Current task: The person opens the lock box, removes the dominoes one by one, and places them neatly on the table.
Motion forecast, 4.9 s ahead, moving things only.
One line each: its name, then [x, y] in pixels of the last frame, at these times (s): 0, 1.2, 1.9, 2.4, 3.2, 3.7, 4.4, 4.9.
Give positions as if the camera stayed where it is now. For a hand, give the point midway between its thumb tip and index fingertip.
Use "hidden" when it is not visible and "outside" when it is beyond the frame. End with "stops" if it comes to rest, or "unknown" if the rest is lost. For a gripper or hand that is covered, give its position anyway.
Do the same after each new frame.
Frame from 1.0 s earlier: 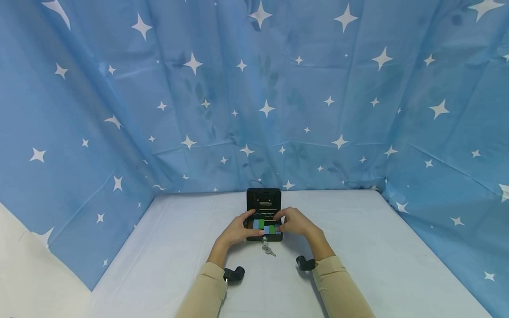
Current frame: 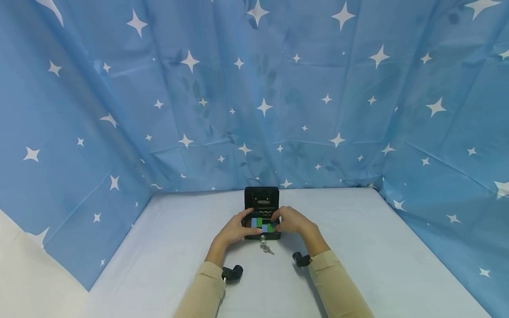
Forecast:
blue domino: [274, 227] [273, 227] [274, 225] [274, 224] [274, 220] [276, 216] stops
right hand: [277, 229] [278, 230] [278, 228] [278, 227] [275, 222] [276, 218] stops

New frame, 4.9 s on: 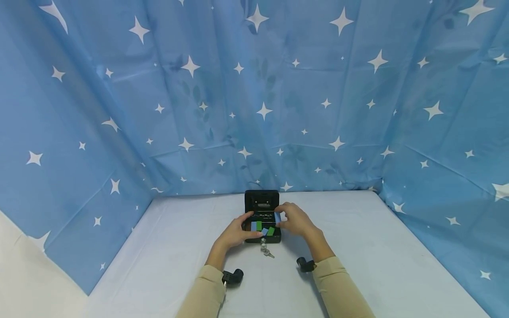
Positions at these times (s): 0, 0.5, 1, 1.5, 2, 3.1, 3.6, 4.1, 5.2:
blue domino: [278, 217] [280, 217] [283, 218] [285, 221] [288, 225] [288, 228] stops
right hand: [279, 220] [282, 218] [285, 221] [289, 222] [290, 226] [290, 230] [290, 231] [290, 230] [286, 220]

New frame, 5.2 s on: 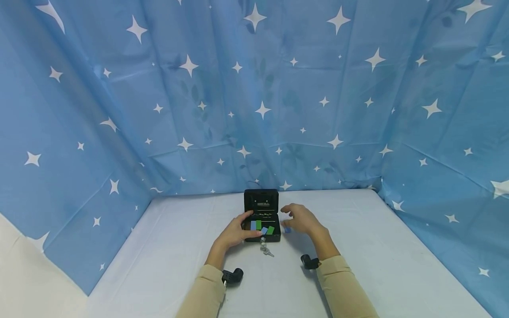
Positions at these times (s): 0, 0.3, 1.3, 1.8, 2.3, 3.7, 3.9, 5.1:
right hand: [285, 219] [282, 215] [276, 214] [273, 215] [272, 219] [271, 227] stops

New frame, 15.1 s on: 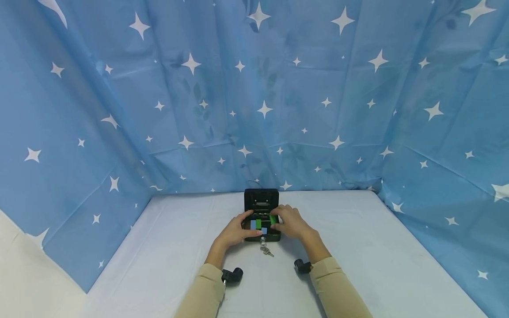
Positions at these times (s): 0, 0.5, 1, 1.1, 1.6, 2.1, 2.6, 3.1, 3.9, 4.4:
green domino: [274, 220] [278, 217] [281, 216] [282, 216] [284, 219] [286, 220] [289, 221] [290, 223] stops
right hand: [274, 222] [279, 217] [283, 217] [283, 217] [286, 220] [288, 222] [290, 224] [291, 225] stops

